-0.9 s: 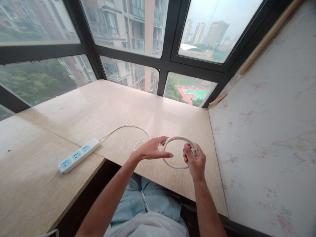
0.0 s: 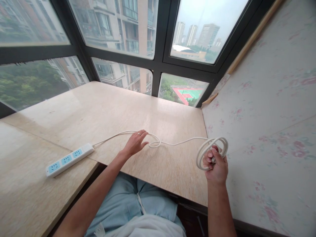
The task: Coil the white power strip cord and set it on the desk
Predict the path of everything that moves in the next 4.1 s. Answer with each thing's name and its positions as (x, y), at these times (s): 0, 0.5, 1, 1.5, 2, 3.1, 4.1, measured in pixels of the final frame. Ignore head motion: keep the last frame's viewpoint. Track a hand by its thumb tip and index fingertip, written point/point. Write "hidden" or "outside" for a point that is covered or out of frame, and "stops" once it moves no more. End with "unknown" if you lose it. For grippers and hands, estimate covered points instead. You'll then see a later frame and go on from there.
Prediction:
white power strip cord: (212, 152) (227, 159) (226, 143) (225, 138) (214, 142) (172, 150) (164, 156)
left hand: (147, 142)/(149, 135) (154, 140)/(153, 142) (150, 150)/(148, 152) (120, 131)/(122, 131) (117, 125)/(118, 126) (172, 158)/(173, 152) (158, 152)/(159, 155)
right hand: (213, 149)/(213, 147) (224, 151)/(223, 149) (221, 141)/(222, 141) (221, 137)/(223, 140) (212, 141)/(214, 145) (176, 153)/(171, 149) (176, 155)/(176, 149)

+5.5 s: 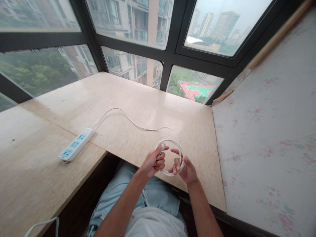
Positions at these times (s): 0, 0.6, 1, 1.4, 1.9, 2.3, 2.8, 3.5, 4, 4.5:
white power strip cord: (170, 157) (169, 171) (173, 170) (171, 160) (172, 164) (169, 161) (168, 160) (167, 159) (164, 169) (164, 162)
left hand: (160, 144)/(168, 148) (171, 155)/(171, 164) (172, 155)/(169, 162) (166, 153)/(164, 147) (170, 151)/(172, 154) (167, 146)/(169, 146) (167, 147)/(167, 145) (161, 146)/(167, 149) (168, 155)/(169, 165) (168, 146)/(166, 145)
right hand: (183, 155)/(174, 150) (184, 165)/(173, 161) (191, 169)/(179, 163) (182, 154)/(181, 159) (185, 158)/(178, 154) (178, 160)/(173, 155) (177, 156)/(175, 158) (180, 156)/(175, 154) (175, 155)/(166, 152) (168, 156)/(167, 154)

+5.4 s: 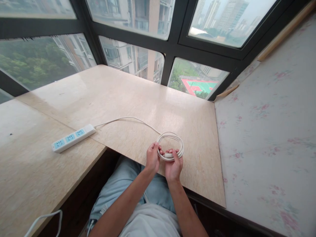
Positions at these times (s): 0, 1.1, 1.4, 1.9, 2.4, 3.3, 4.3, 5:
white power strip cord: (170, 146) (166, 148) (165, 150) (167, 159) (162, 158) (163, 149) (157, 157) (151, 165)
left hand: (160, 143)/(159, 146) (162, 148)/(160, 147) (158, 145)/(159, 147) (161, 148)/(161, 151) (158, 148)/(155, 147) (157, 150)/(159, 144) (153, 144)/(149, 150) (156, 151)/(152, 154)
right hand: (174, 151)/(175, 151) (172, 154)/(171, 152) (178, 152)/(174, 149) (179, 151)/(168, 152) (171, 153)/(175, 158) (176, 146)/(174, 155) (166, 147)/(163, 149) (156, 156)/(154, 157)

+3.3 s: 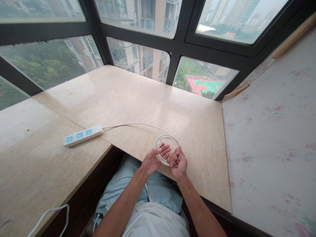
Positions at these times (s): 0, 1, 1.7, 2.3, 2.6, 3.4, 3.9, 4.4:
white power strip cord: (167, 149) (161, 157) (154, 164) (156, 148) (156, 144) (152, 145) (152, 153) (153, 148)
left hand: (161, 150)/(163, 144) (157, 144)/(153, 149) (160, 151)/(156, 153) (147, 146)/(150, 143) (148, 144)/(150, 143) (143, 135)/(146, 139) (150, 137)/(149, 143) (148, 137)/(149, 137)
right hand: (180, 147)/(178, 155) (170, 147)/(167, 149) (160, 156)/(158, 156) (165, 144)/(165, 148) (165, 145)/(163, 151) (162, 143)/(159, 142) (158, 139)/(155, 144) (157, 138)/(164, 144)

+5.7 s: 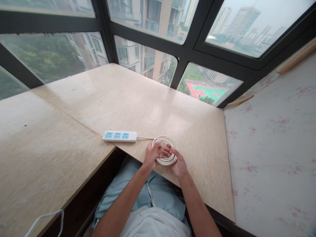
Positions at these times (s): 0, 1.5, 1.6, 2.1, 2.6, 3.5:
white power strip with blue sockets: (120, 136) (120, 136) (156, 134) (176, 139) (195, 138) (207, 135)
white power strip cord: (164, 150) (177, 151) (179, 151) (194, 144) (209, 137) (218, 135)
left hand: (161, 141)/(159, 145) (160, 140)/(159, 129) (160, 141)/(161, 129) (178, 144)/(176, 138) (192, 144)/(190, 138) (208, 145)/(201, 139)
right hand: (172, 148)/(169, 147) (187, 142)/(188, 150) (189, 142)/(191, 150) (208, 138)/(206, 146) (215, 130)/(215, 134) (210, 134)/(208, 133)

